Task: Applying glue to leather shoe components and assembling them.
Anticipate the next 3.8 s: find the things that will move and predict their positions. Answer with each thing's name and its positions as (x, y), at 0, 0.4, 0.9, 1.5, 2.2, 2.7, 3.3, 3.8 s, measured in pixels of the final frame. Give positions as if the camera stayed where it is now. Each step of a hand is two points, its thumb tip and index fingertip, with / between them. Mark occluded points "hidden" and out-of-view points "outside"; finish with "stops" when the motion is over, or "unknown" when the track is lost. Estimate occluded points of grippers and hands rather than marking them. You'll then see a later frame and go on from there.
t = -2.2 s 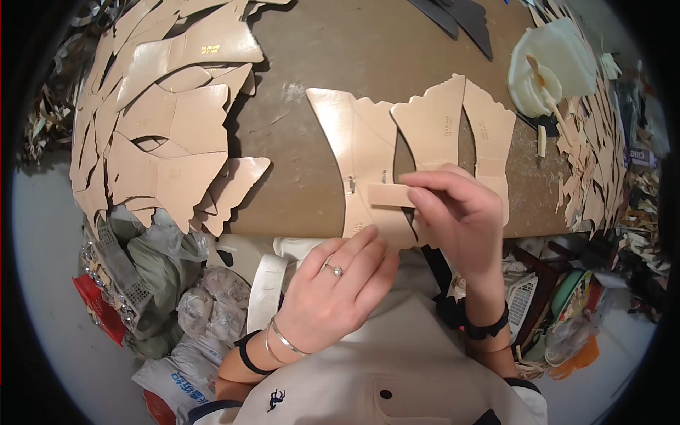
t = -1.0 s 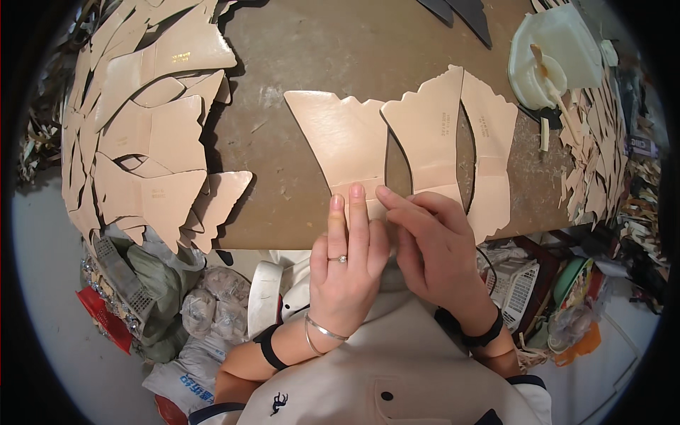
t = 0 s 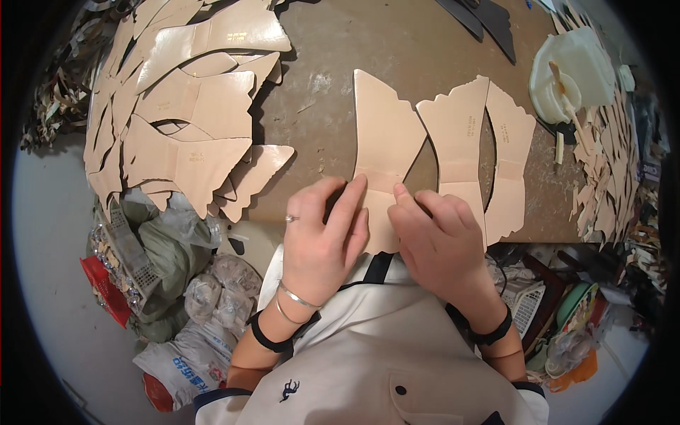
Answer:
wide beige leather shoe piece: (380, 165) (381, 169) (371, 181) (372, 175) (390, 161) (379, 174) (386, 168) (383, 177)
left hand: (357, 215)/(357, 178) (357, 215)/(355, 190) (439, 102)/(441, 72) (430, 112)/(429, 87) (400, 90)/(399, 75) (407, 101)/(406, 89) (393, 125)/(403, 102) (395, 119)/(399, 96)
right hand: (406, 229)/(397, 206) (419, 233)/(412, 208) (532, 207)/(529, 182) (509, 200)/(500, 168) (467, 217)/(459, 176) (465, 216)/(452, 177) (395, 231)/(363, 197) (419, 247)/(410, 233)

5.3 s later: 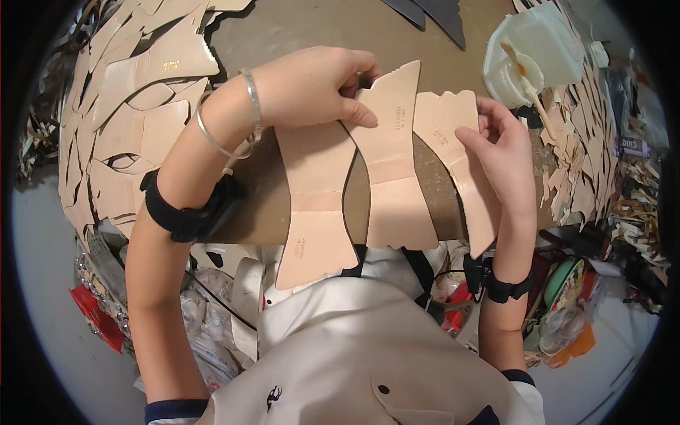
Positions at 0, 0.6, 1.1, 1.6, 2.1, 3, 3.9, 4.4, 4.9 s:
wide beige leather shoe piece: (317, 188) (319, 193) (321, 195) (341, 223) (67, 191) (105, 190) stops
beige scalloped leather shoe piece: (390, 159) (391, 163) (394, 167) (407, 182) (97, 69) (111, 130) stops
beige scalloped leather shoe piece: (463, 161) (450, 132) (448, 128) (452, 132) hidden (114, 85) stops
beige stapled leather shoe piece: hidden hidden hidden hidden hidden hidden hidden (379, 107) (365, 104)
dark grey leather pieces: (432, 13) (432, 13) (432, 13) (432, 13) (432, 13) outside outside hidden hidden
left hand: (369, 124)/(364, 87) (394, 107)/(361, 93) (396, 106)/(365, 92) (406, 123)/(391, 110) unknown
right hand: (461, 133)/(474, 98) (474, 123)/(469, 98) (452, 197)/(431, 163) (490, 197)/(491, 164) (486, 199)/(495, 182) (395, 20)/outside (411, 13)/outside (373, 84)/(371, 90) outside

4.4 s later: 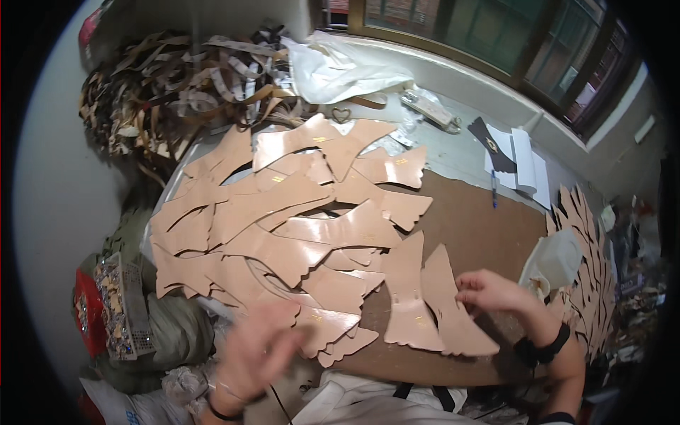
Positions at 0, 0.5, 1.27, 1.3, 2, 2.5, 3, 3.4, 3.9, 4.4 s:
beige stapled leather shoe piece: (407, 297) (396, 300) (423, 285) (424, 284) (424, 354) (424, 354) (424, 354) (424, 354) (425, 330) (405, 340)
beige stapled leather shoe piece: (448, 308) (441, 305) (446, 287) (442, 290) (449, 339) (449, 339) (449, 339) (449, 339) (448, 328) (449, 339)
beige stapled leather shoe piece: hidden hidden (474, 275) (472, 281) (500, 326) (496, 326) (494, 334) (474, 334) (482, 334) (482, 334)
wooden-handled glue brush: (535, 294) (535, 294) (535, 294) (535, 294) (535, 294) (535, 294) (535, 294) (535, 294) (535, 294) (542, 310)
left hand: (289, 332)/(294, 302) (428, 361)/(438, 327) (437, 332)/(440, 304) (438, 334)/(441, 307) (163, 280)/(169, 256) (163, 239)/(164, 219) (169, 231)/(170, 201) (382, 362)/(393, 330) (443, 363)/(462, 331) (432, 366)/(437, 327)
right hand: (453, 298)/(448, 299) (488, 151)/(492, 132) (484, 272)/(476, 264) (481, 281)/(474, 272) (500, 329)/(498, 311) (500, 330)/(498, 314) (501, 337)/(500, 321) (489, 341)/(490, 320) (528, 327)/(549, 308) (546, 319)/(545, 313)

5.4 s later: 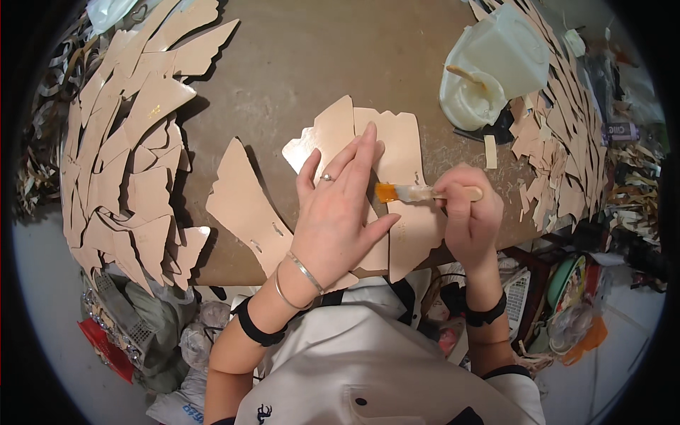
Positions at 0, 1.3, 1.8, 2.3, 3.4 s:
wooden-handled glue brush: (427, 193) (457, 198) (400, 202) (424, 195) (324, 233)
left hand: (390, 221)/(369, 124) (342, 250)/(296, 159) (337, 249)/(301, 163) (333, 252)/(294, 167) (287, 265)/(225, 191)
right hand: (455, 179)/(446, 183) (528, 168)/(500, 175) (414, 199)/(410, 201) (438, 190)/(426, 195) (316, 231)/(321, 232)

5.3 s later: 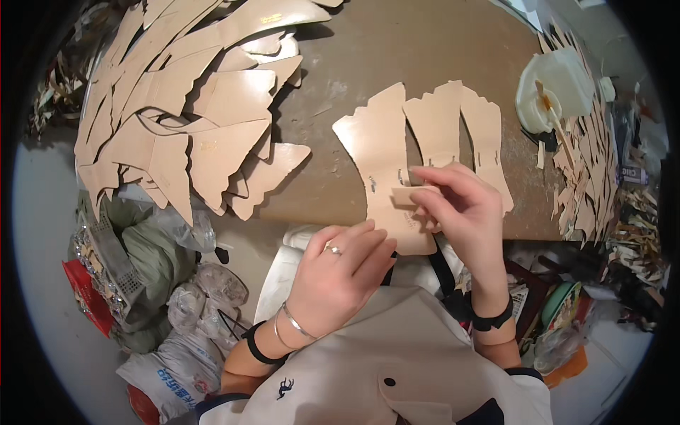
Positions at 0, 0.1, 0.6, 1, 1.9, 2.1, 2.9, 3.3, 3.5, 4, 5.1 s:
beige stapled leather shoe piece: (385, 173) (385, 173) (385, 173) (385, 173) (368, 171) (386, 172) stops
small beige leather strip: (412, 195) (390, 187) (387, 179) (385, 178) (374, 179) (386, 179) stops
small beige leather strip: hidden hidden hidden hidden hidden hidden (508, 228) (459, 172) (441, 168) stops
small beige leather strip: hidden hidden hidden hidden hidden hidden (480, 228) (443, 260) hidden hidden (478, 163)
left hand: (383, 264)/(391, 243) (380, 256)/(390, 241) (381, 235)/(382, 224) (376, 237)/(384, 218) (344, 222)/(347, 191) (348, 220)/(352, 193) (483, 250)/(487, 221) (430, 261)/(438, 249) (430, 225)/(438, 215) (430, 220)/(435, 210) (473, 218)/(485, 205)
right hand: (424, 196)/(417, 179) (398, 186)/(392, 167) (420, 173)/(416, 161) (428, 201)/(421, 184) (441, 207)/(439, 191) (553, 190)/(553, 183) (520, 224)/(525, 212) (470, 173)/(474, 150) (449, 172)/(452, 152) (477, 181)/(479, 170) (499, 164)/(504, 145)

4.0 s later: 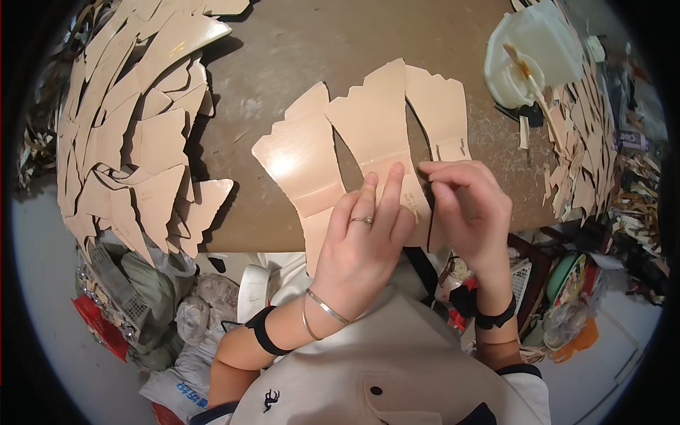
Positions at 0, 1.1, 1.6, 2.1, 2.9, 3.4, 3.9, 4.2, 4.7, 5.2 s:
beige stapled leather shoe piece: (317, 193) (317, 193) (317, 193) (317, 193) (314, 181) (349, 179) (361, 186) (172, 138) (128, 181) (128, 181)
beige stapled leather shoe piece: (382, 159) (382, 159) (382, 159) (382, 159) (379, 153) (402, 153) (401, 157) (195, 72) (177, 102) (177, 102)
beige stapled leather shoe piece: (449, 147) (449, 147) (449, 147) (449, 147) (449, 147) (454, 143) (428, 116) (196, 11) (166, 57) (166, 57)
left hand: (387, 231)/(390, 220) (438, 224)/(451, 207) (444, 208)/(442, 199) (444, 204)/(441, 197) (353, 87)/(325, 72) (387, 119)/(370, 82) (382, 88)/(368, 87) (129, 50)/(137, 49) (83, 184)/(72, 174) (329, 217)/(331, 209)
right hand: (437, 182)/(436, 170) (468, 155)/(472, 130) (487, 163)/(483, 148) (477, 173)/(467, 152) (493, 132)/(493, 100) (459, 112)/(459, 85) (442, 58)/(432, 25) (472, 114)/(472, 78) (431, 192)/(421, 172) (434, 188)/(430, 166)

